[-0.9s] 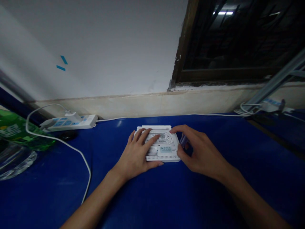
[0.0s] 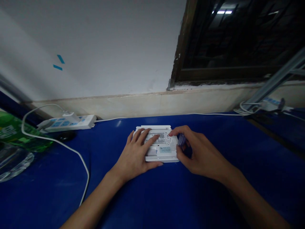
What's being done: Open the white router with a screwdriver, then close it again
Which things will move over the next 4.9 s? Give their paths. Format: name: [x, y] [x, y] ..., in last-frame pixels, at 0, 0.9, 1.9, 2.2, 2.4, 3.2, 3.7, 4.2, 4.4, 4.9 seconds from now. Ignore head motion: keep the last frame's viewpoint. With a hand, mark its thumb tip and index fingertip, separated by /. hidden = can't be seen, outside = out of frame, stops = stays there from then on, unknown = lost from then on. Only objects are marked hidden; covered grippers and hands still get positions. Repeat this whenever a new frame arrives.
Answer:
screwdriver with translucent purple handle: [181, 141] [183, 141] [184, 142] [183, 142] [182, 143] [192, 137] [184, 144] [190, 139] [184, 141] [184, 143]
right hand: [178, 148]/[172, 137] [178, 144]/[175, 134] [178, 147]/[173, 138] [179, 147]/[173, 138] [181, 149]/[172, 138] [185, 139]/[187, 129] [180, 147]/[175, 140] [185, 143]/[185, 133] [181, 146]/[176, 136] [179, 144]/[166, 127]

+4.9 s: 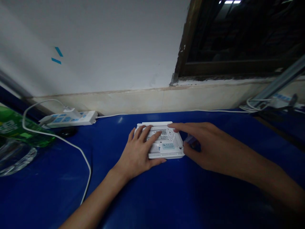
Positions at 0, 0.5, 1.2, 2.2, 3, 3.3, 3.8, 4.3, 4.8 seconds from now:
screwdriver with translucent purple handle: [188, 140] [187, 139] [184, 137] [184, 138] [204, 125] [221, 120] [224, 117] [221, 118] [201, 118]
right hand: [182, 141]/[169, 124] [178, 138]/[169, 135] [180, 139]/[167, 131] [183, 145]/[176, 127] [194, 137]/[214, 108] [208, 128]/[236, 105] [212, 122]/[230, 104] [211, 124]/[228, 105] [191, 125]/[201, 103]

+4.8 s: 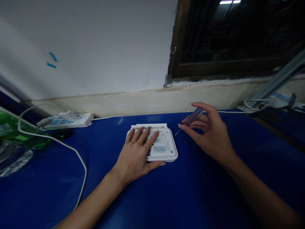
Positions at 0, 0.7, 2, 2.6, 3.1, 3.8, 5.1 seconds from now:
white router: [152, 143] [149, 147] [149, 149] stops
screwdriver with translucent purple handle: [191, 120] [167, 126] [167, 126] [169, 128] [168, 128] stops
left hand: [165, 165]/[159, 133] [161, 170]/[155, 136] [160, 174]/[155, 138] stops
right hand: [180, 126]/[191, 104] [165, 131]/[162, 121] [159, 128]/[155, 128] [164, 129]/[150, 118] [162, 129]/[152, 122] [164, 129]/[150, 118] [163, 129]/[151, 123]

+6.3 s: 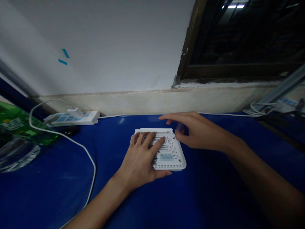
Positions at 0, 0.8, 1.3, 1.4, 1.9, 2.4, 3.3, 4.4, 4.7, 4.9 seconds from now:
screwdriver with translucent purple handle: [179, 128] [178, 128] [178, 127] [179, 128] [178, 127] [178, 127] [192, 117] [225, 126] stops
left hand: [171, 175]/[164, 138] [172, 175]/[165, 138] [172, 175]/[165, 138] [172, 175]/[164, 138] [172, 175]/[164, 138] [172, 175]/[165, 137] [172, 161]/[165, 137] [194, 141]/[198, 142] [193, 142]/[196, 143] [192, 143]/[196, 141]
right hand: [176, 129]/[160, 119] [173, 130]/[161, 120] [170, 127]/[163, 123] [174, 128]/[161, 122] [175, 130]/[161, 117] [177, 133]/[161, 117] [186, 122]/[176, 100] [216, 127]/[219, 110] stops

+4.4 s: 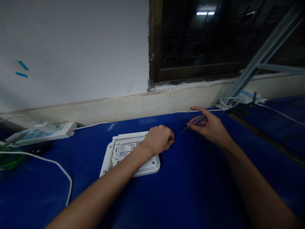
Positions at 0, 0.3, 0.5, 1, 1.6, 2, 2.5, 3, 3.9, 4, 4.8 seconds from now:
screwdriver with translucent purple handle: [195, 123] [196, 122] [195, 122] [172, 129] [161, 135] [163, 133] [156, 138] [163, 134] [157, 138] [156, 138] [158, 135]
left hand: [170, 140]/[174, 142] [169, 142]/[173, 142] [168, 144]/[172, 141] [156, 142]/[157, 135] [138, 149]/[138, 135] [133, 146]/[135, 133] [142, 149]/[143, 145] [118, 132]/[118, 130] [135, 148]/[142, 140] [135, 148]/[139, 140] [135, 150]/[137, 131]
right hand: [187, 125]/[189, 109] [188, 123]/[191, 108] [187, 124]/[190, 109] [165, 132]/[170, 119] [156, 135]/[161, 126] [159, 131]/[165, 125] [154, 138]/[158, 131] [155, 134]/[159, 129] [151, 143]/[154, 130] [151, 143]/[154, 130] [152, 140]/[157, 129]

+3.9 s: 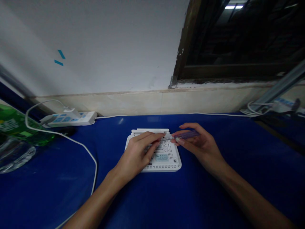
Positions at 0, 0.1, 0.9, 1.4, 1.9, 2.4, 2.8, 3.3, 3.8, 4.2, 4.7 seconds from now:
screwdriver with translucent purple handle: [183, 136] [183, 136] [186, 134] [183, 137] [176, 142] [179, 145] [179, 150] [193, 137] [199, 147] [200, 149] [200, 151]
left hand: [158, 143]/[167, 136] [159, 144]/[164, 136] [160, 145]/[163, 126] [162, 143]/[162, 126] [164, 143]/[160, 131] [165, 146]/[164, 135] [166, 147]/[159, 131] [166, 152]/[163, 133] [168, 177]/[166, 137] [167, 174]/[166, 137] [165, 174]/[167, 136]
right hand: [178, 140]/[180, 128] [177, 140]/[180, 128] [178, 138]/[182, 128] [177, 141]/[179, 132] [174, 147]/[173, 141] [176, 148]/[176, 143] [173, 153]/[168, 147] [187, 141]/[187, 136] [193, 150]/[192, 149] [193, 153]/[196, 153] [192, 157]/[193, 155]

